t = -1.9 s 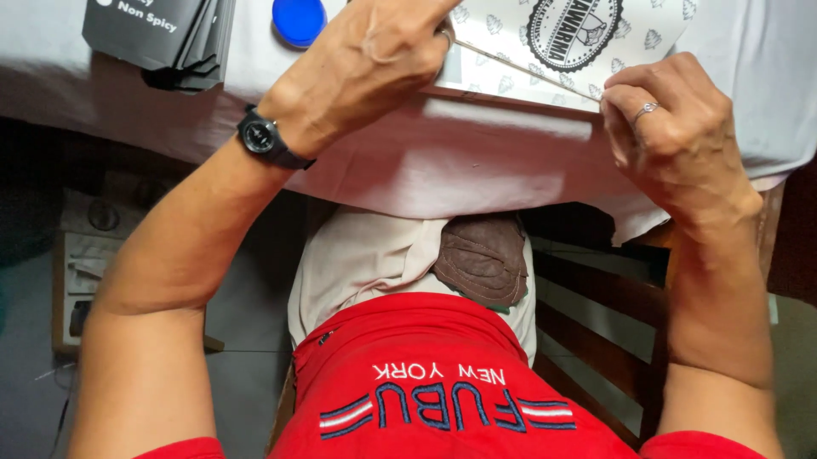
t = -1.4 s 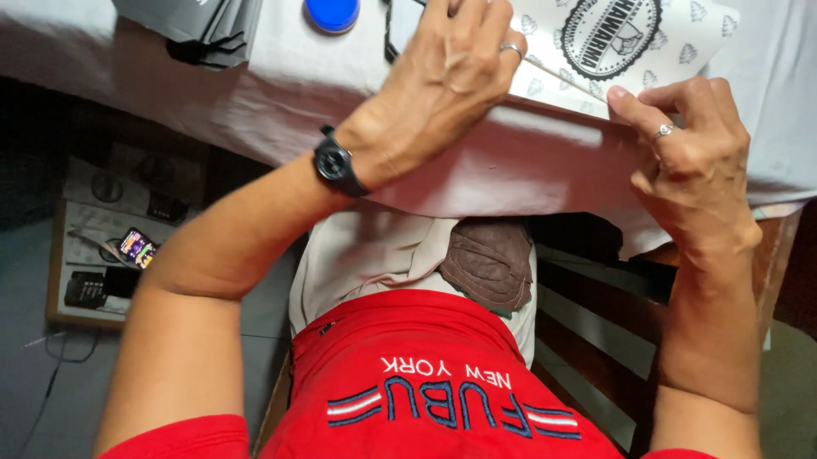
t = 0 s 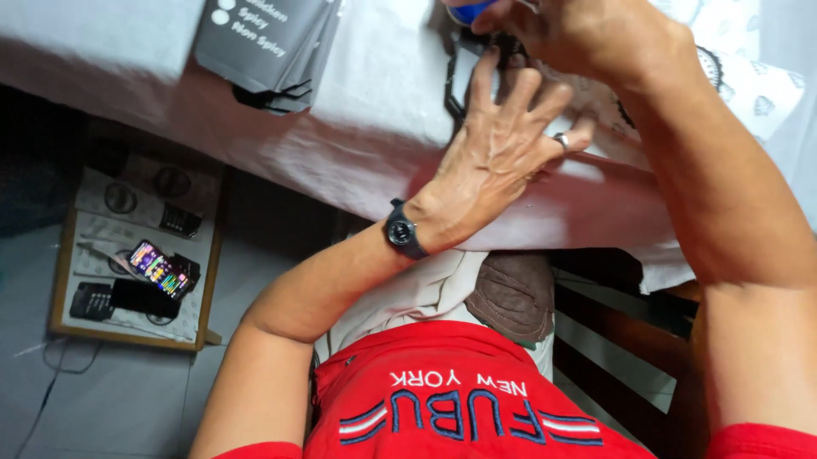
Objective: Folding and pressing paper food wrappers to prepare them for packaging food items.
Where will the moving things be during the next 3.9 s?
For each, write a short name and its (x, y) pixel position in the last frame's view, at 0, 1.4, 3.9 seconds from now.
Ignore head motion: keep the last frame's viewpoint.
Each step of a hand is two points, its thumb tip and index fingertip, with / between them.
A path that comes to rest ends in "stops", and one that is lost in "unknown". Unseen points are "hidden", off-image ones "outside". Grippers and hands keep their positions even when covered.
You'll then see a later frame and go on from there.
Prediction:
small jar with blue lid: (470, 10) (770, 145) (583, 24)
printed shawarma paper wrapper: (613, 89) (636, 101) (618, 81)
left hand: (542, 143)/(585, 118) (609, 133)/(590, 134) (604, 148)/(635, 121)
right hand: (520, 31)/(485, 14) (734, 150)/(766, 124) (589, 43)/(577, 22)

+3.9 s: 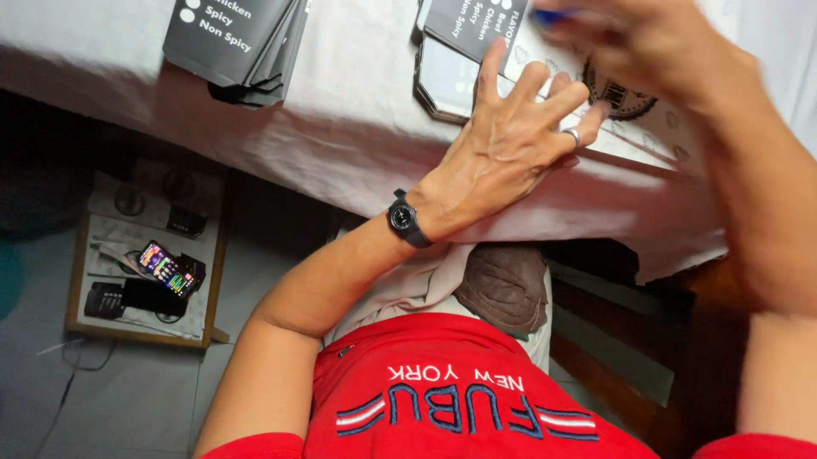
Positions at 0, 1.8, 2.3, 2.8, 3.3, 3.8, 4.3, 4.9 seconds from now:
small jar with blue lid: (549, 17) (784, 119) stops
printed shawarma paper wrapper: (581, 70) hidden hidden hidden hidden hidden hidden (240, 25)
printed shawarma paper wrapper: hidden (572, 105) (572, 105) (576, 106) (564, 102) (552, 96) (554, 97) (567, 99)
right hand: (562, 36)/(549, 15) (608, 147)/(633, 131) (608, 138)/(619, 138) (625, 125)/(632, 133) (567, 140)/(589, 132) (570, 119)/(582, 130) (570, 114)/(583, 126) (531, 114)/(533, 129)

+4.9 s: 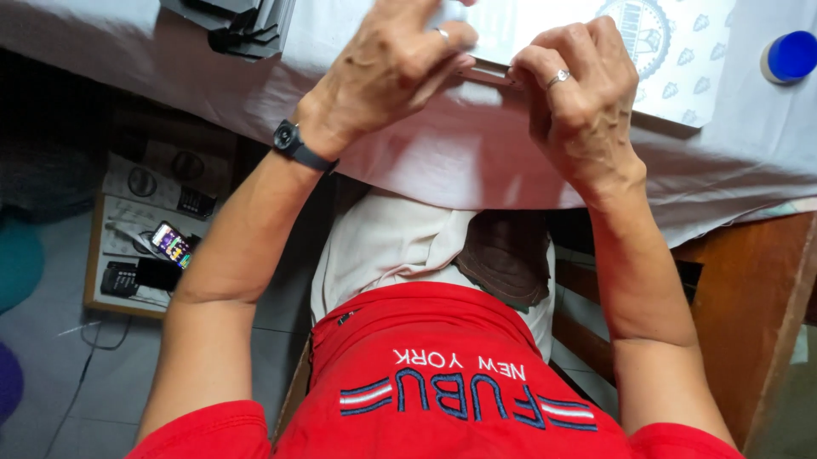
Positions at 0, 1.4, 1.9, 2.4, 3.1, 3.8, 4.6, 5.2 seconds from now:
small jar with blue lid: (790, 57) (790, 57) (790, 57) (790, 57) (790, 57) (790, 57) (694, 72) (615, 85)
printed shawarma paper wrapper: (562, 32) (558, 9) (580, 11) (585, 22) (589, 28) (592, 39) (576, 44) (577, 39)
left hand: (474, 51)/(464, 36) (453, 19)/(437, 23) (481, 62)/(496, 37) (510, 133)/(535, 59) (495, 156)/(589, 60) (500, 151)/(608, 64) (497, 145)/(602, 61) (495, 144)/(595, 59)
right hand: (524, 47)/(527, 64) (519, 59)/(534, 54) (532, 67)/(561, 61) (569, 67)/(584, 64) (617, 75)/(633, 74) (642, 86)/(665, 86) (684, 98)/(715, 86) (607, 87)/(631, 59)

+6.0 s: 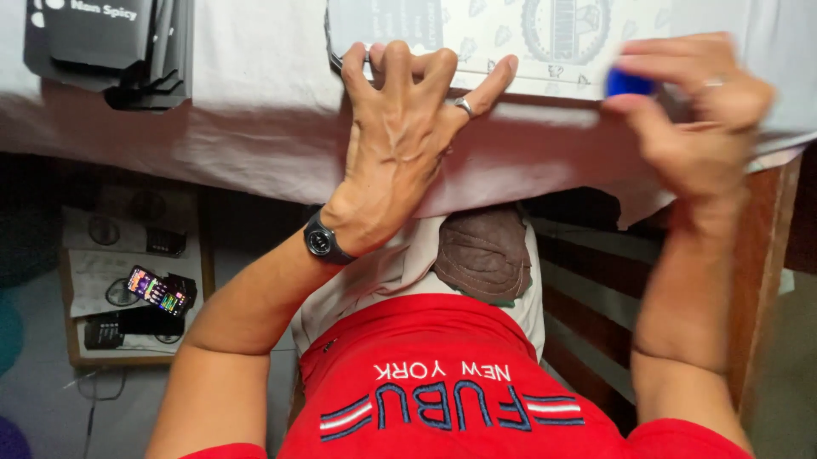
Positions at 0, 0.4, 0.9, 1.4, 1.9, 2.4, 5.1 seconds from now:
small jar with blue lid: (628, 84) (668, 91) (466, 58) (419, 53) hidden hidden (264, 9)
printed shawarma paper wrapper: (511, 41) (502, 44) (502, 31) (481, 38) (498, 26) (494, 28) outside
left hand: (414, 100)/(517, 59) (415, 102)/(511, 55) (452, 121)/(409, 40) (469, 120)/(436, 43) (418, 65)/(407, 37) (364, 59)/(374, 45) (487, 93)/(436, 17)
right hand: (590, 96)/(610, 70) (647, 94)/(665, 70) (456, 86)/(482, 18) (428, 96)/(462, 23) (495, 81)/(497, 71) (490, 82)/(499, 79) outside

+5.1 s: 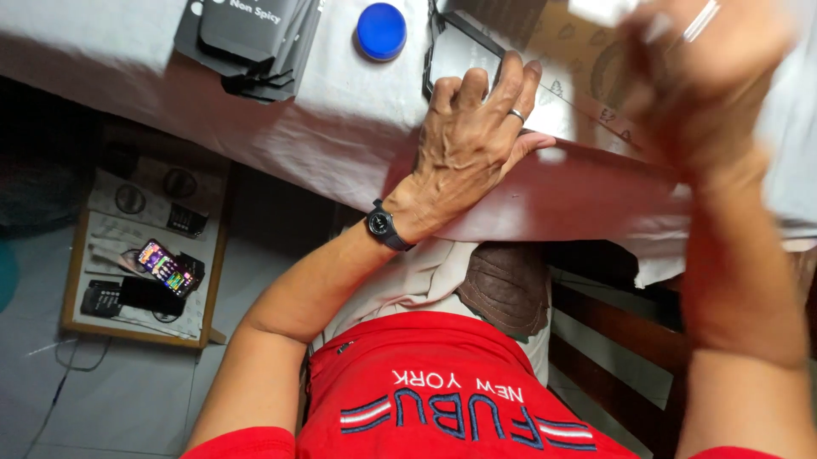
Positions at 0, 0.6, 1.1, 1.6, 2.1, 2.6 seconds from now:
printed shawarma paper wrapper: (587, 64) (607, 58) (625, 75) (632, 86) (632, 83) (622, 78)
left hand: (558, 139)/(532, 68) (487, 30)/(486, 64) (463, 25)/(475, 49) (485, 40)/(469, 52) (489, 46)/(503, 62) (528, 62)/(516, 90)
right hand: (625, 48)/(624, 61) (570, 60)/(565, 76) (647, 135)/(652, 137) (663, 146)/(669, 151) (667, 136)/(671, 152) (660, 132)/(638, 135)

